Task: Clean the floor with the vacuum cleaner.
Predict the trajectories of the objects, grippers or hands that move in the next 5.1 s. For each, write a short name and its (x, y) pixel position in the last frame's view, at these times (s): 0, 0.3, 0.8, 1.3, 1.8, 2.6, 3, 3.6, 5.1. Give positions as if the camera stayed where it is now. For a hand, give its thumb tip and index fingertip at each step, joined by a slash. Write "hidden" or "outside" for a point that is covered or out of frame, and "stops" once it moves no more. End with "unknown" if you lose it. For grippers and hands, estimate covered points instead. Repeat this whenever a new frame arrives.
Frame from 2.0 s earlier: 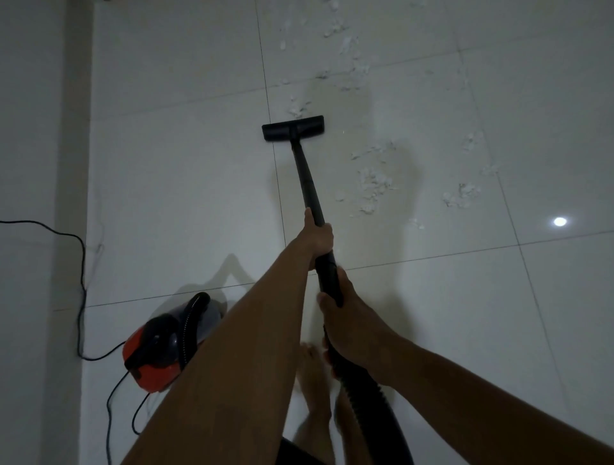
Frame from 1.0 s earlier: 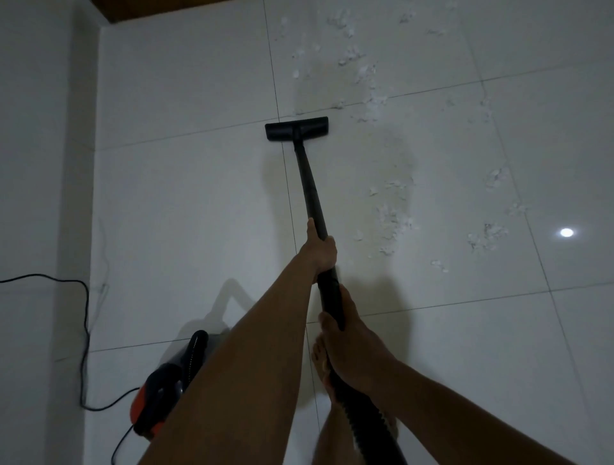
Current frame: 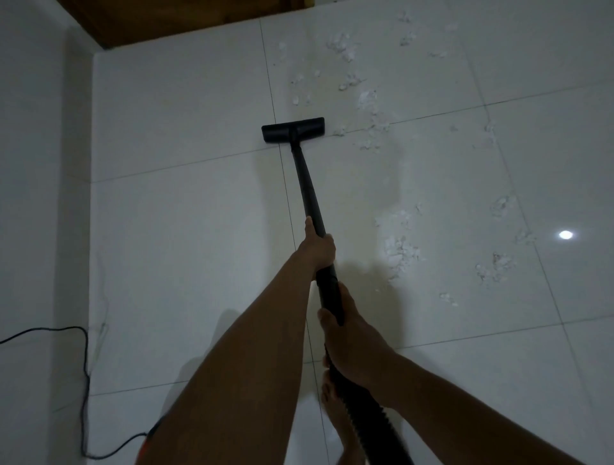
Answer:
black vacuum wand with floor nozzle and hose: (313, 211) (309, 196) (313, 167) (310, 128) (295, 88) (272, 49) (269, 40) (261, 26) outside
red and black vacuum canister: (147, 443) (153, 409) (168, 369) hidden hidden hidden hidden hidden hidden
left hand: (330, 236)/(309, 216) (327, 221)/(305, 204) (330, 192)/(307, 179) (326, 156)/(304, 146) (312, 120)/(292, 111) (289, 82)/(272, 76) (286, 74)/(269, 68) (279, 62)/(262, 56) (265, 20)/(253, 16)
right hand: (323, 306)/(334, 272) (318, 287)/(332, 255) (326, 249)/(337, 222) (324, 197)/(331, 174) (303, 149)/(315, 132) (271, 101)/(284, 86) (264, 91)/(277, 76) (255, 62)/(267, 57) outside/(251, 3)

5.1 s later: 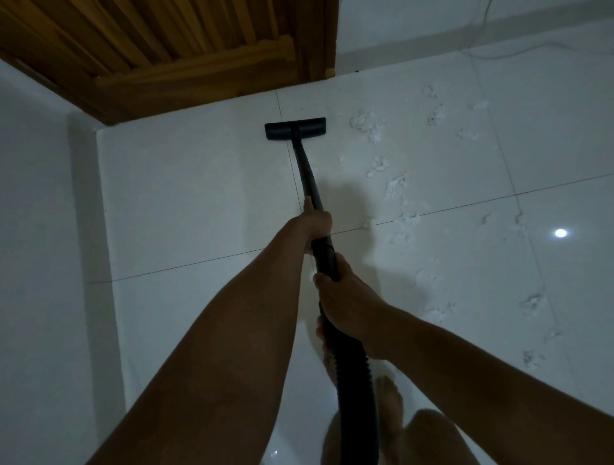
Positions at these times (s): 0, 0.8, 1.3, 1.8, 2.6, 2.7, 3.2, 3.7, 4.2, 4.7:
black vacuum wand with floor nozzle and hose: (313, 197) (328, 162) (328, 148) (329, 144) (332, 115) (331, 113) (330, 151) (336, 168) (328, 137) (328, 169)
red and black vacuum canister: hidden hidden hidden hidden (286, 363) (278, 385) (259, 434) (252, 452) stops
left hand: (326, 218)/(307, 196) (339, 185)/(320, 168) (339, 171)/(319, 155) (339, 166)/(320, 151) (343, 139)/(323, 128) (341, 141)/(323, 128) (340, 171)/(320, 159) (345, 187)/(325, 172) (337, 158)/(321, 144) (336, 187)/(320, 170)
right hand: (318, 273)/(327, 247) (335, 232)/(346, 210) (335, 214)/(347, 194) (335, 206)/(343, 186) (340, 171)/(343, 153) (339, 172)/(343, 153) (335, 217)/(342, 193) (342, 238)/(346, 212) (330, 198)/(336, 175) (331, 240)/(340, 211)

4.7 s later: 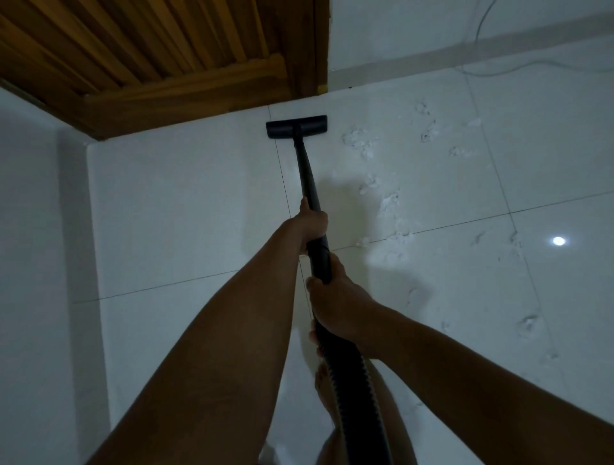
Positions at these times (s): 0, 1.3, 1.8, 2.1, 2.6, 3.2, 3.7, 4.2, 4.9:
black vacuum wand with floor nozzle and hose: (312, 199) outside outside outside outside outside outside outside outside
left hand: (322, 216)/(306, 196) outside/(349, 431) outside outside outside outside outside outside outside
right hand: (311, 279)/(322, 246) outside outside outside outside outside outside outside outside

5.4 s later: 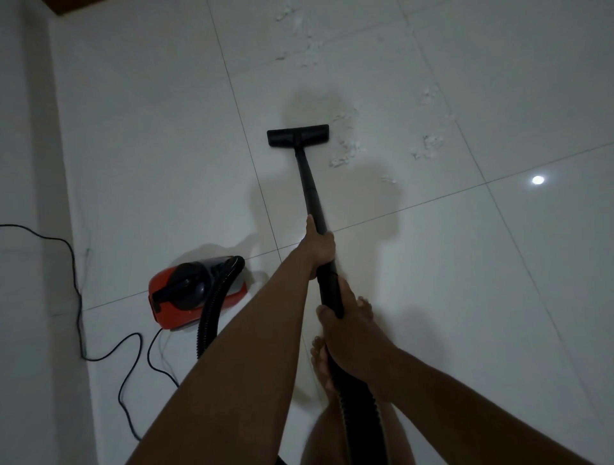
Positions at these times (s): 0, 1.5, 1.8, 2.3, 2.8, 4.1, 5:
black vacuum wand with floor nozzle and hose: (316, 211) (322, 208) (318, 194) (310, 138) (301, 94) (276, 25) outside
red and black vacuum canister: (195, 291) (195, 291) (195, 291) (198, 242) (187, 209) (163, 137) hidden
left hand: (330, 235)/(308, 215) (338, 233)/(313, 215) (333, 217)/(309, 201) (325, 165)/(302, 152) (317, 122)/(296, 114) (293, 59)/(273, 54) (280, 30)/(265, 27)
right hand: (319, 308)/(333, 272) (336, 302)/(348, 268) (330, 276)/(343, 243) (320, 201)/(330, 178) (306, 149)/(311, 123) (282, 59)/(291, 47) (268, 26)/(279, 18)

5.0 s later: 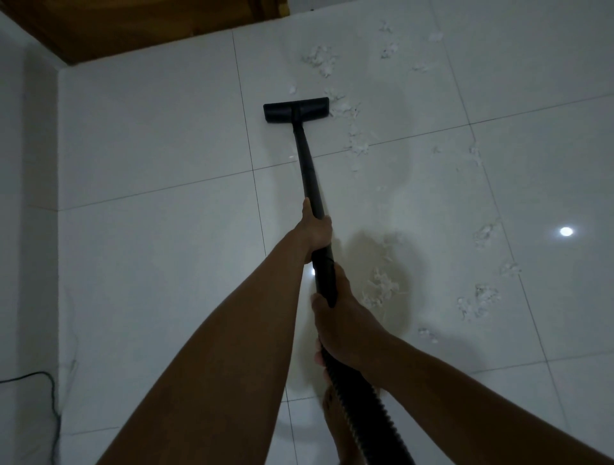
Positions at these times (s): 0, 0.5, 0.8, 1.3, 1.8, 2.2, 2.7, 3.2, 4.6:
black vacuum wand with floor nozzle and hose: (313, 195) (315, 161) (317, 146) (312, 130) (294, 79) (290, 66) (286, 67) (279, 45) (264, 28)
left hand: (327, 218)/(306, 198) (328, 189)/(306, 171) (330, 173)/(308, 156) (330, 166)/(308, 151) (309, 119)/(290, 106) (306, 104)/(288, 93) (302, 105)/(286, 94) (299, 85)/(279, 76) (285, 71)/(268, 65)
right hand: (316, 292)/(331, 255) (321, 247)/(334, 215) (326, 225)/(338, 198) (312, 213)/(331, 184) (288, 144)/(305, 123) (284, 128)/(302, 108) (277, 131)/(294, 109) (272, 97)/(289, 76) (248, 76)/(269, 60)

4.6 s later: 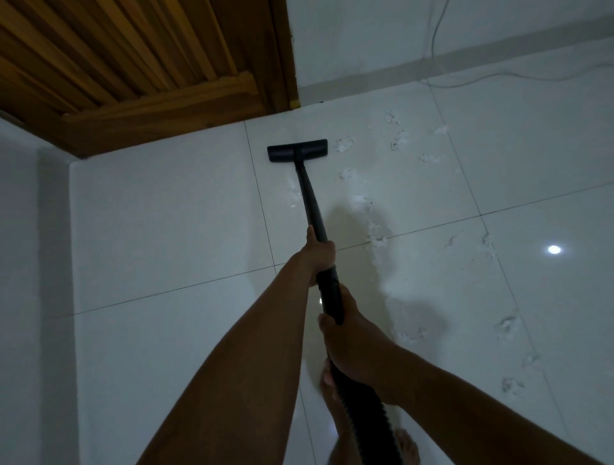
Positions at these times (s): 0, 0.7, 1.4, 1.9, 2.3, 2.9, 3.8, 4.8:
black vacuum wand with floor nozzle and hose: (316, 221) (314, 206) (308, 180) (301, 141) (296, 126) (299, 198) (361, 400) outside
red and black vacuum canister: hidden hidden hidden (243, 399) outside stops
left hand: (331, 242)/(310, 225) (328, 226)/(308, 208) (323, 204)/(304, 188) (314, 169)/(296, 159) (310, 155)/(295, 147) (314, 222)/(295, 204) (370, 396)/(345, 364) outside
right hand: (321, 313)/(332, 276) (317, 284)/(329, 253) (307, 250)/(317, 220) (300, 198)/(318, 176) (296, 182)/(312, 164) (300, 280)/(314, 245) outside outside

